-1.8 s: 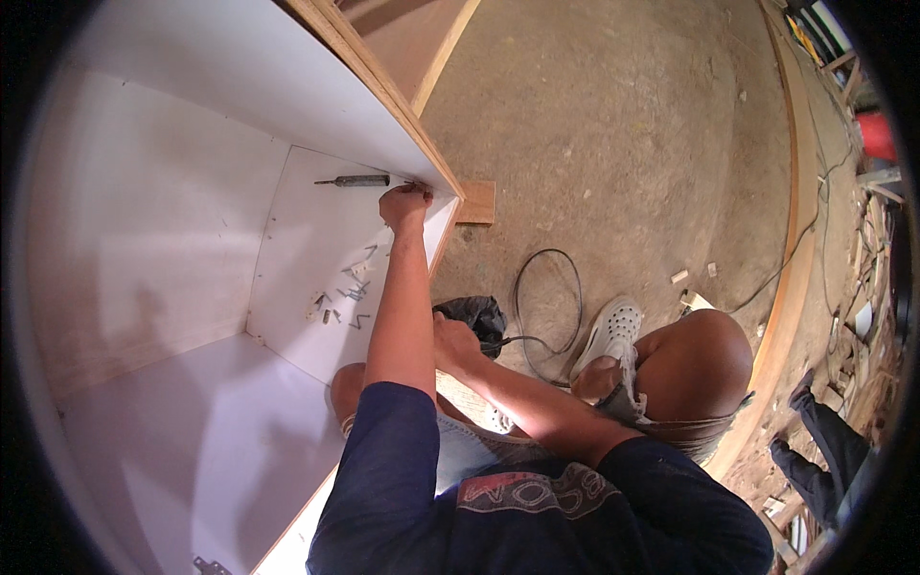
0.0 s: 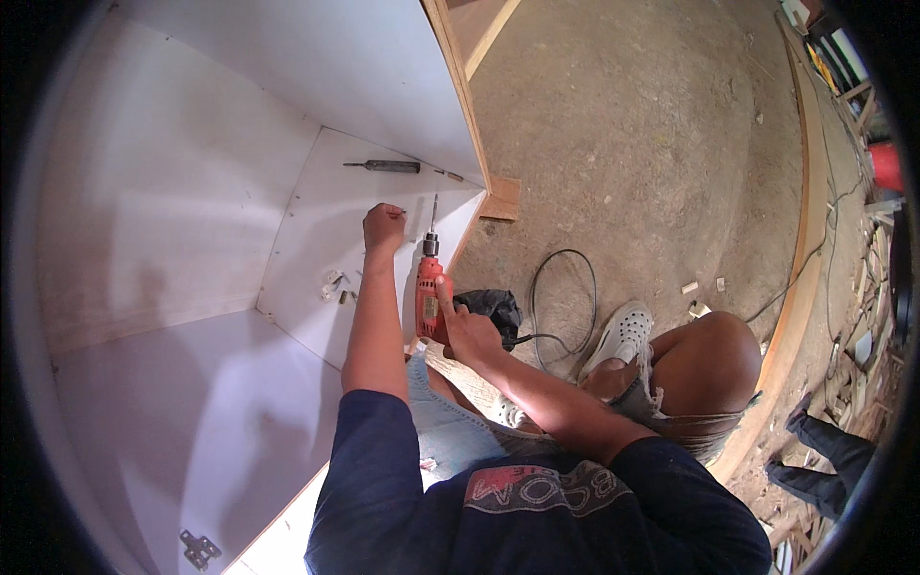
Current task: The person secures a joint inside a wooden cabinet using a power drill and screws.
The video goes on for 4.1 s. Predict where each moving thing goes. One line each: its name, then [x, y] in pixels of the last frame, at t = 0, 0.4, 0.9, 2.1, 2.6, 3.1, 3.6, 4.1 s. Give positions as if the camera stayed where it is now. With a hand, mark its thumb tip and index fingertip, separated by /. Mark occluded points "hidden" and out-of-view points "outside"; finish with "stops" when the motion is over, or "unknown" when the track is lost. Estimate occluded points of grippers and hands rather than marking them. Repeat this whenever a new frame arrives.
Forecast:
red corded power drill: [428, 285] [436, 282] [438, 281] [453, 286] [451, 285] [453, 282] [437, 281] [439, 273]
small dark screw: [402, 213] [437, 185] [441, 187] [456, 182] stops
left hand: [403, 213]/[398, 212] [437, 186]/[433, 184] [441, 188]/[440, 186] [457, 191]/[448, 181] [457, 190]/[448, 180] [460, 186]/[451, 177] [443, 244]/[419, 236] [441, 251]/[428, 259]
right hand: [455, 346]/[446, 279] [457, 343]/[448, 280] [455, 344]/[449, 280] [444, 332]/[452, 290] [442, 328]/[452, 284] [441, 323]/[453, 282] [438, 336]/[453, 271] [437, 337]/[457, 274]

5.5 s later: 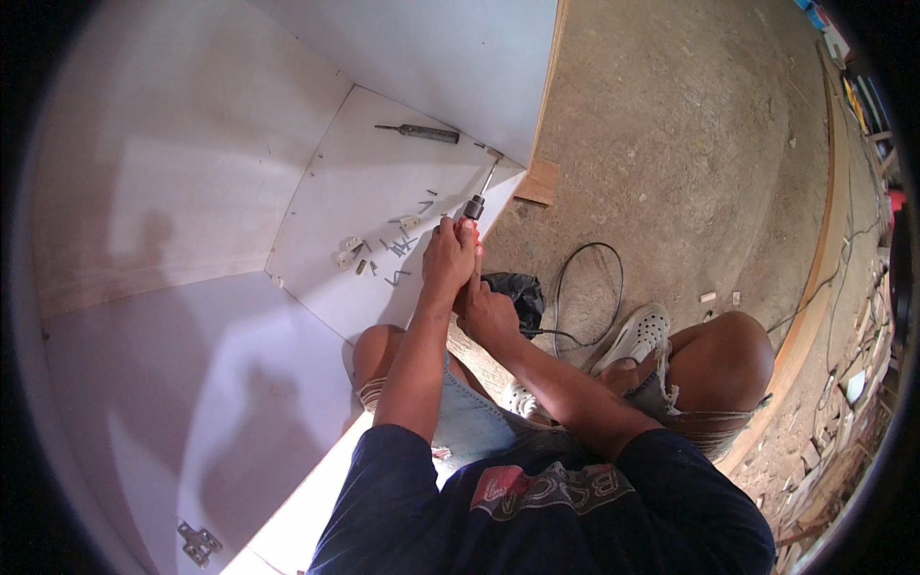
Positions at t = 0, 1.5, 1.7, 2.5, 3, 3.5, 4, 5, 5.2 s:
red corded power drill: [467, 252] [454, 267] [451, 268] [451, 270] [454, 268] [480, 268] [479, 268] hidden hidden
small dark screw: hidden hidden hidden [380, 205] [412, 183] [449, 161] [455, 160] [484, 156] [482, 156]
left hand: [469, 223]/[454, 230] [439, 226]/[431, 238] [425, 199]/[420, 196] [382, 202]/[377, 199] [440, 174]/[436, 173] [457, 158]/[454, 161] [461, 159]/[458, 167] [485, 167]/[484, 163] [483, 167]/[482, 164]
right hand: [467, 310]/[481, 252] [475, 329]/[477, 258] [475, 324]/[474, 259] [479, 322]/[475, 259] [489, 317]/[476, 257] [485, 315]/[481, 263] [487, 313]/[478, 258] [459, 306]/[476, 253] [459, 309]/[474, 265]

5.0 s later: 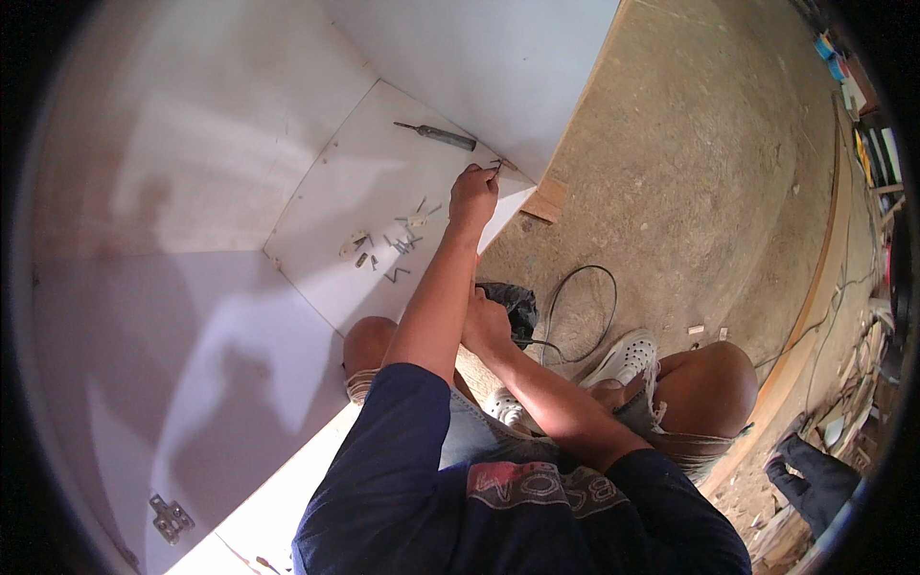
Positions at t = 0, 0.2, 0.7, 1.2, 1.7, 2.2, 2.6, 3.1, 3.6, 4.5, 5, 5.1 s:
red corded power drill: hidden hidden hidden [477, 261] [457, 257] [461, 251] [461, 249] [462, 248] [462, 247] [456, 264] [559, 268] [580, 260]
left hand: [496, 177]/[495, 174] [494, 178]/[493, 174] [496, 179]/[498, 172] [497, 168]/[500, 164] [470, 225]/[452, 218] [470, 229]/[456, 223] [472, 225]/[458, 219] [475, 219]/[461, 215] [473, 217]/[460, 214] [470, 221]/[455, 224] [435, 215]/[432, 208] [433, 213]/[430, 203]
right hand: [454, 309]/[477, 261] [454, 312]/[474, 272] [453, 313]/[475, 264] [455, 307]/[482, 259] [450, 314]/[480, 255] [447, 312]/[471, 264] [446, 308]/[472, 262] [447, 308]/[475, 256] [447, 305]/[479, 248] [461, 323]/[482, 255] [544, 315]/[583, 267] [562, 301]/[602, 257]

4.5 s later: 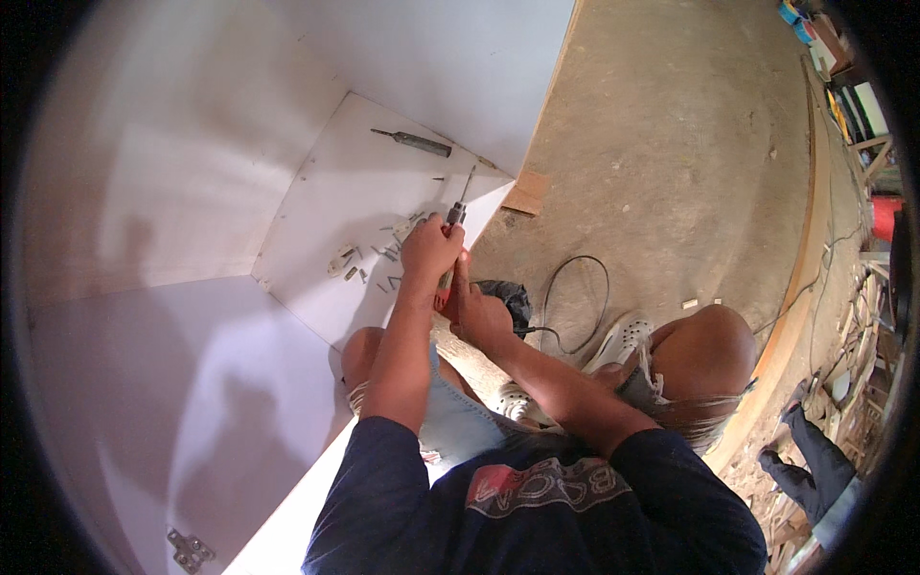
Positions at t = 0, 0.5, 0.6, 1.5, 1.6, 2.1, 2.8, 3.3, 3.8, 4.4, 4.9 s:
red corded power drill: [447, 266] [548, 260] [567, 250] [569, 243] [570, 243] [581, 238] [569, 245] stops
small pale catch plate: [403, 227] [403, 227] [403, 227] [403, 227] [403, 227] [407, 225] [482, 173] [487, 171] [490, 173] [489, 175] [483, 169]
left hand: [457, 222]/[442, 227] [423, 221]/[418, 214] [420, 219]/[417, 210] [366, 266]/[367, 259] [363, 263]/[365, 257] [407, 232]/[400, 218] [482, 179]/[475, 161] stops
right hand: [458, 322]/[472, 254] [538, 308]/[571, 256] [554, 292]/[588, 245] [559, 282]/[572, 236] [559, 280]/[576, 234] [564, 277]/[580, 234] [553, 277]/[577, 239] [561, 285]/[580, 239] [558, 284]/[577, 239] [555, 279]/[580, 239] [564, 285]/[581, 237]

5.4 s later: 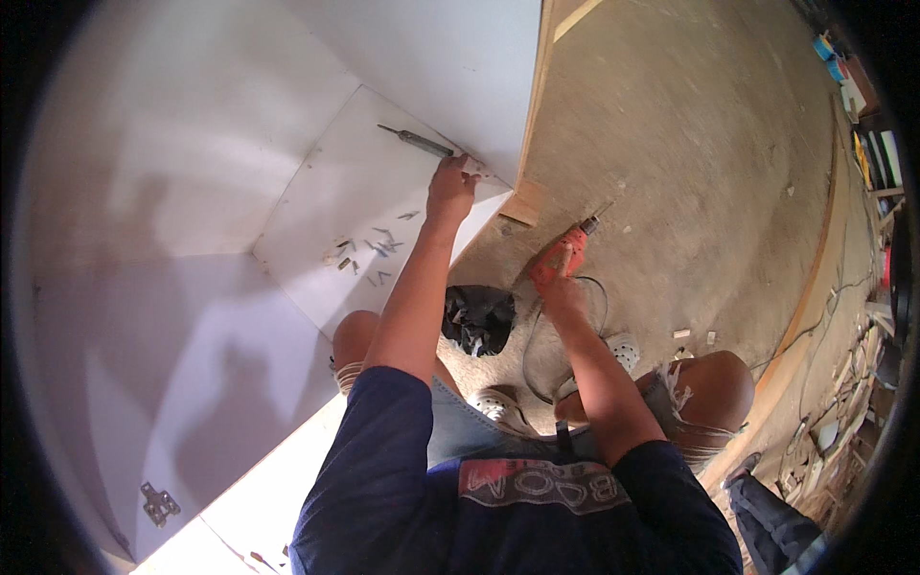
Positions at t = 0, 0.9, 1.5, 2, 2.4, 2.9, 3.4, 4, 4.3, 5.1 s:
red corded power drill: [561, 256] [562, 260] [558, 260] [495, 332] [448, 351] [447, 347] [450, 340] [467, 288] [464, 283] [463, 278]
small pale catch plate: [474, 171] [493, 169] stops
small dark screw: hidden hidden hidden hidden [427, 228] [429, 231] [427, 225] [475, 178] [490, 174] [487, 174]
left hand: [473, 174]/[469, 161] [413, 234]/[414, 235] [362, 257]/[355, 259] [441, 225]/[442, 224] [420, 218]/[425, 217] [424, 223]/[431, 227] [420, 218]/[429, 219] [471, 180]/[464, 172] [485, 181]/[480, 167] [481, 180]/[474, 165]
right hand: [554, 294]/[576, 249] [555, 296]/[549, 256] [546, 301]/[565, 246] [547, 389]/[502, 280] [505, 409]/[448, 323] [499, 404]/[447, 323] [501, 396]/[451, 316] [477, 333]/[459, 277] [454, 328]/[453, 280] [443, 325]/[449, 294]

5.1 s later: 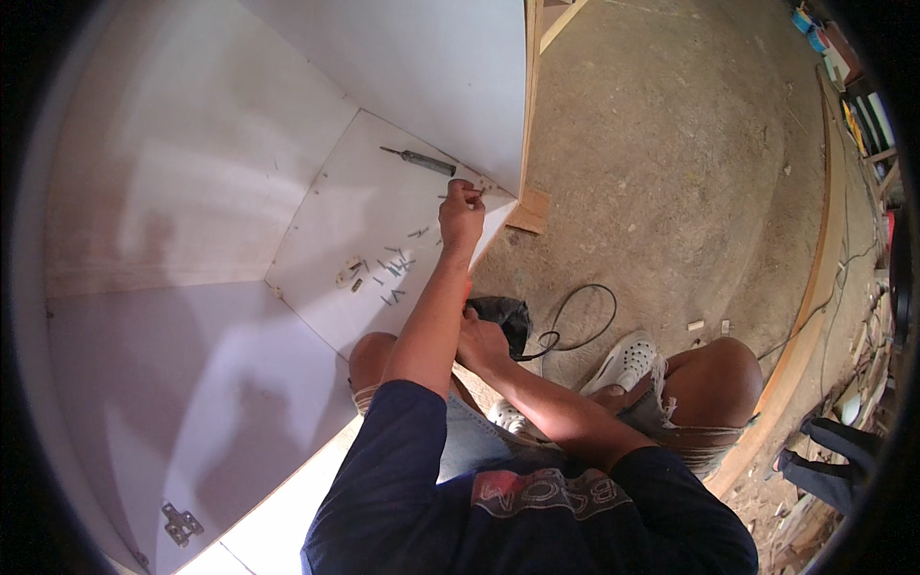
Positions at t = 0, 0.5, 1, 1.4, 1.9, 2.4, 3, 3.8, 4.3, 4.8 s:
red corded power drill: [467, 293] [467, 292] [456, 276] [450, 276] [445, 280] [441, 280] [440, 276] [442, 273] [443, 272] [505, 305]
left hand: [475, 199]/[467, 185] [479, 201]/[469, 187] [469, 265]/[444, 248] [463, 255]/[444, 251] [456, 250]/[435, 245] [454, 251]/[435, 245] [454, 249]/[432, 246] [459, 288]/[424, 271] [463, 286]/[425, 267] [459, 293]/[441, 285]
right hand: [452, 339]/[455, 310] [446, 339]/[450, 308] [449, 343]/[456, 297] [440, 339]/[464, 290] [441, 342]/[457, 314] [440, 344]/[451, 316] [430, 342]/[451, 316] [438, 344]/[454, 320] [445, 342]/[458, 309] [527, 352]/[532, 329]

